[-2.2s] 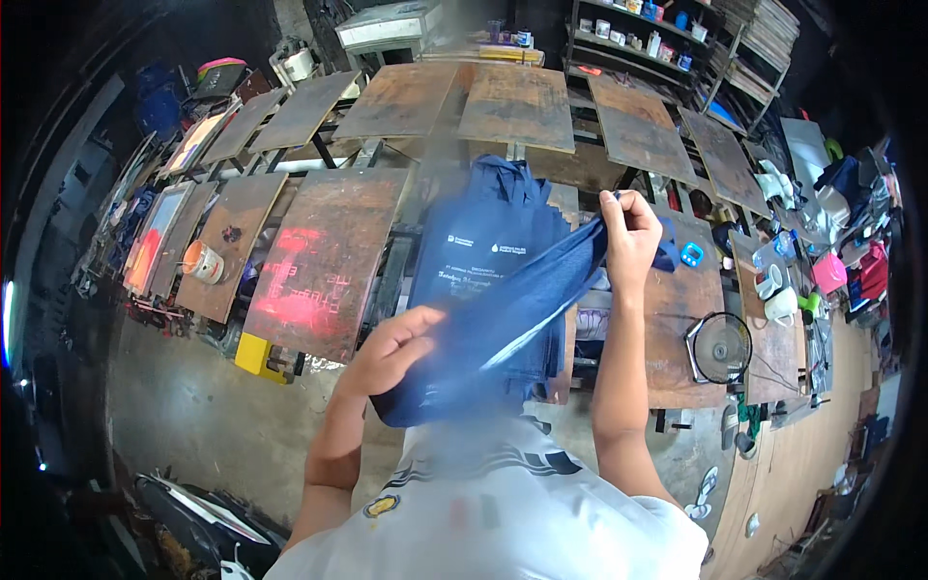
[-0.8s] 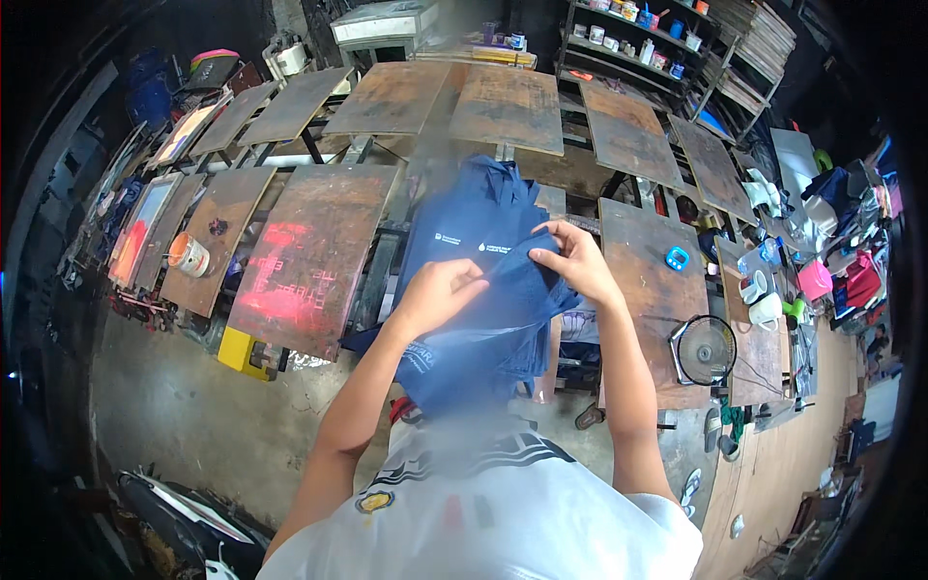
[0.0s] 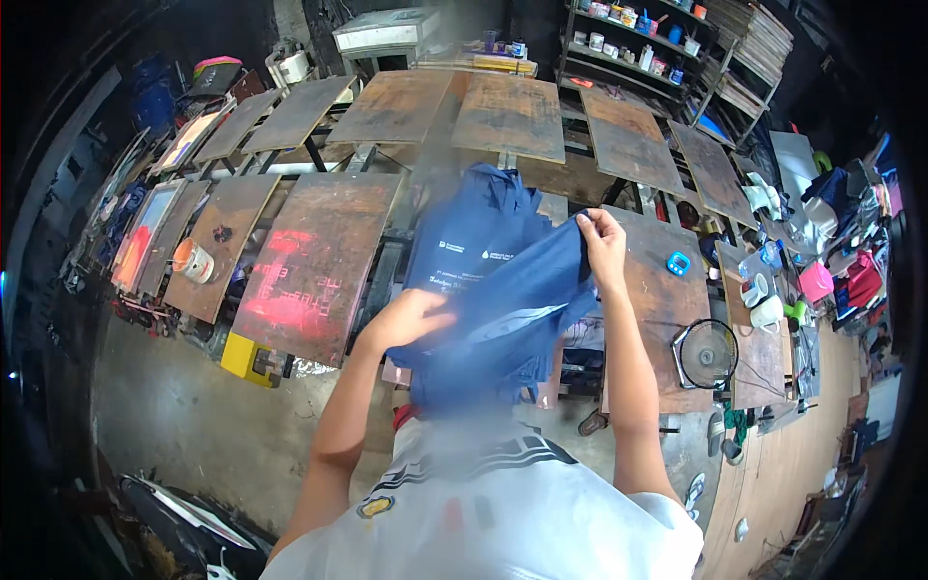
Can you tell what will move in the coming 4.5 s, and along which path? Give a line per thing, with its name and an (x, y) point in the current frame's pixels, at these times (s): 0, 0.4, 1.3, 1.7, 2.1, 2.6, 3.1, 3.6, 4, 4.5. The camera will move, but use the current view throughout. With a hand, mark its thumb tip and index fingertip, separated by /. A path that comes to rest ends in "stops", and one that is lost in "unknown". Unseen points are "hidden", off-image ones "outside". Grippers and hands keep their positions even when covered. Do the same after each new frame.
navy tote bag with white droplet logo: (496, 319) (502, 293) (508, 298) (511, 223) (469, 296) (466, 319) (465, 314) (468, 308) (455, 313) (444, 318)
left hand: (449, 321)/(443, 317) (413, 296)/(414, 294) (436, 304)/(436, 292) (401, 236)/(406, 224) (371, 326)/(379, 305) (393, 356)/(383, 338) (384, 341)/(378, 338) (383, 335)/(379, 338) (366, 341)/(364, 340) (356, 352)/(353, 348)
right hand: (579, 217)/(578, 217) (604, 191)/(603, 190) (620, 209)/(619, 209) (648, 204)/(643, 201) (581, 343)/(580, 340) (568, 362)/(562, 362) (554, 356)/(563, 349) (565, 341)/(567, 343) (545, 341)/(548, 342) (544, 344)/(545, 345)

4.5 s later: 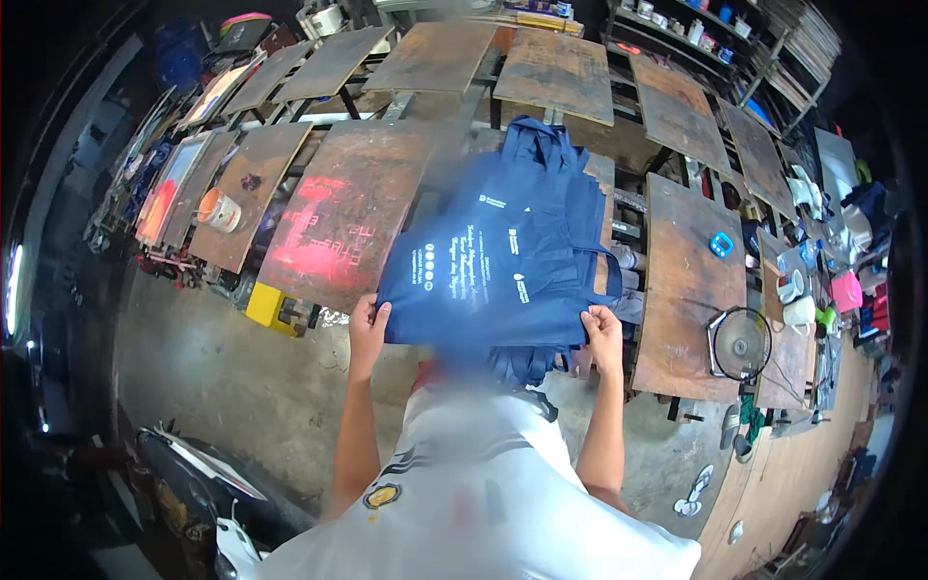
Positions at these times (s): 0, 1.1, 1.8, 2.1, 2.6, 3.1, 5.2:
navy tote bag with white droplet logo: (483, 275) (265, 311) (258, 288) (271, 247) (321, 240) (323, 239) (315, 220)
left hand: (387, 306)/(384, 300) (230, 342)/(236, 356) (246, 345)/(252, 354) (262, 320)/(269, 323) (288, 298)/(289, 300) (284, 287)/(287, 285) (300, 296)/(313, 292)
right hand: (583, 313)/(584, 314) (312, 247)/(315, 218) (273, 230)/(281, 193) (285, 154)/(296, 133) (301, 214)/(304, 201) (360, 287)/(371, 292) (333, 248)/(334, 245)

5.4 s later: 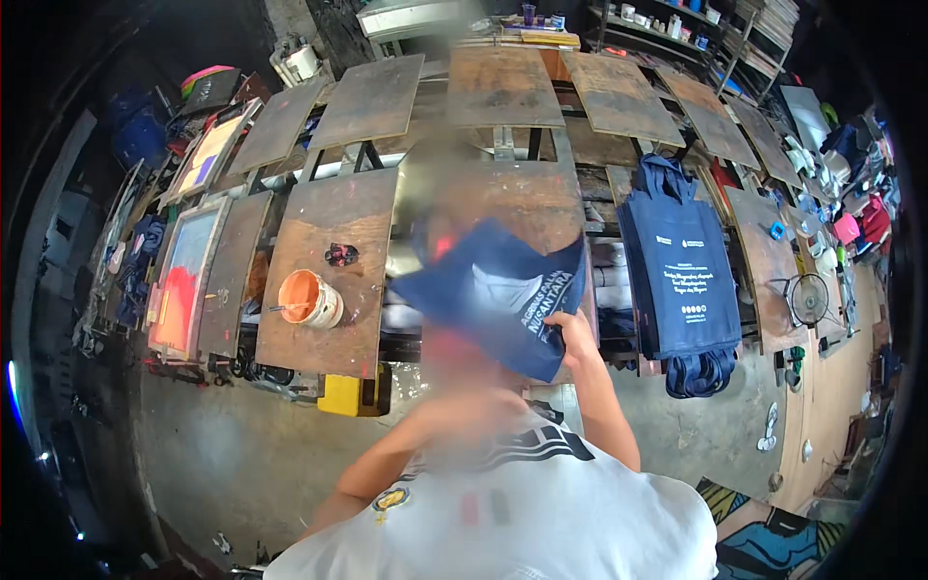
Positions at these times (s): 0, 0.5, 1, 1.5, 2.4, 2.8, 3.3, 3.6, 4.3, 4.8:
navy tote bag with white droplet logo: (496, 297) (485, 337) (469, 318) (448, 321) (484, 316) (482, 301) (480, 305) stops
left hand: (511, 417)/(520, 405) (432, 331)/(424, 272) (408, 325)/(401, 329) (412, 361)/(406, 359) (427, 372)/(419, 369) (426, 354)/(420, 354) (421, 363)/(418, 362) stops
right hand: (546, 318)/(543, 299) (531, 345)/(512, 326) (546, 272)/(555, 265) (501, 373)/(512, 372) (551, 372)/(560, 368) (552, 346)/(561, 345) (549, 358)/(558, 355) (546, 350)/(553, 350) stops

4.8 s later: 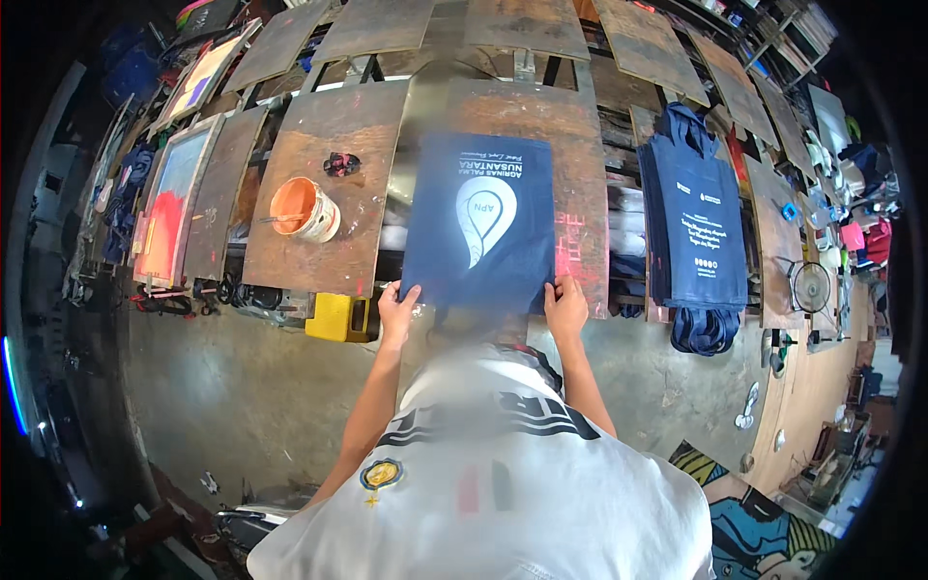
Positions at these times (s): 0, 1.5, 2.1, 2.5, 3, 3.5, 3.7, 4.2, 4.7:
left hand: (416, 287)/(411, 282) (480, 286)/(458, 252) (476, 263)/(445, 246) stops
right hand: (550, 286)/(558, 285) (498, 241)/(505, 224) (500, 236)/(506, 201) (457, 253)/(449, 225) (458, 196)/(457, 165) (457, 166)/(455, 138) (471, 228)/(458, 198) (498, 240)/(487, 206) (499, 264)/(497, 228)

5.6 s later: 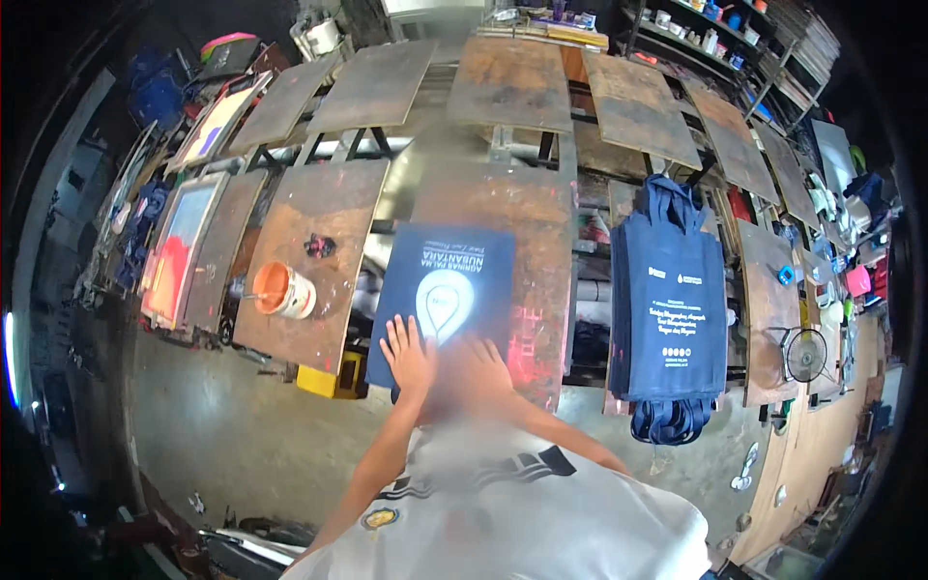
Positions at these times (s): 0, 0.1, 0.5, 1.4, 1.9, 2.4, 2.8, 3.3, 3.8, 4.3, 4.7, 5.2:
right hand: (449, 378)/(450, 347) (443, 370)/(444, 344) (465, 288)/(474, 259) (439, 251)/(450, 224) (480, 266)/(500, 239) (445, 364)/(459, 332) (461, 348)/(473, 322) (450, 355)/(472, 323) (448, 355)/(471, 324) (439, 358)/(463, 327) unknown

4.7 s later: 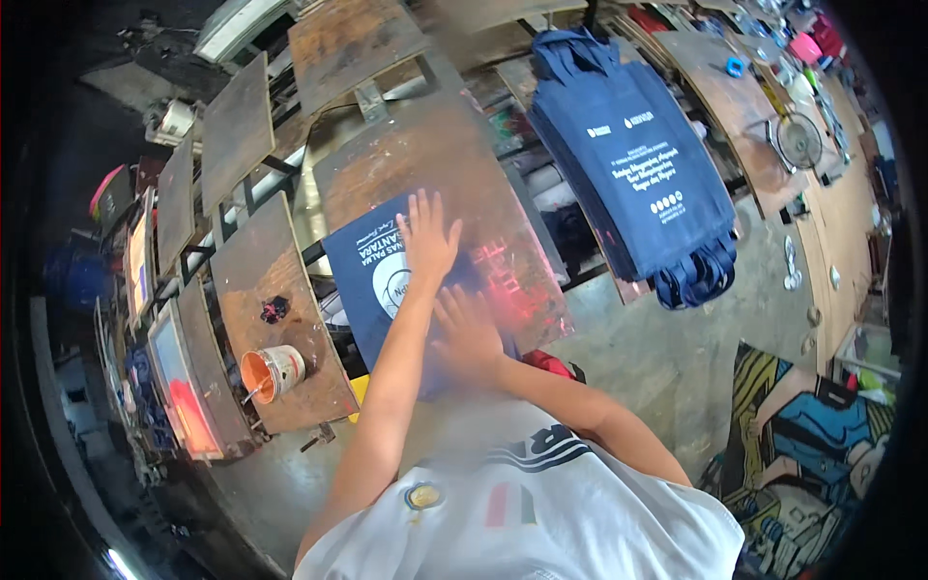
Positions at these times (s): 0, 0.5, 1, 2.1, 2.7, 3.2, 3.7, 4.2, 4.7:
left hand: (457, 224)/(434, 195) (415, 223)/(385, 210) (415, 285)/(384, 270) (348, 539)/(344, 536) (334, 547)/(328, 544) (293, 523)/(289, 518) (242, 517)/(238, 511) (234, 502)/(232, 496) (214, 465)/(213, 460)

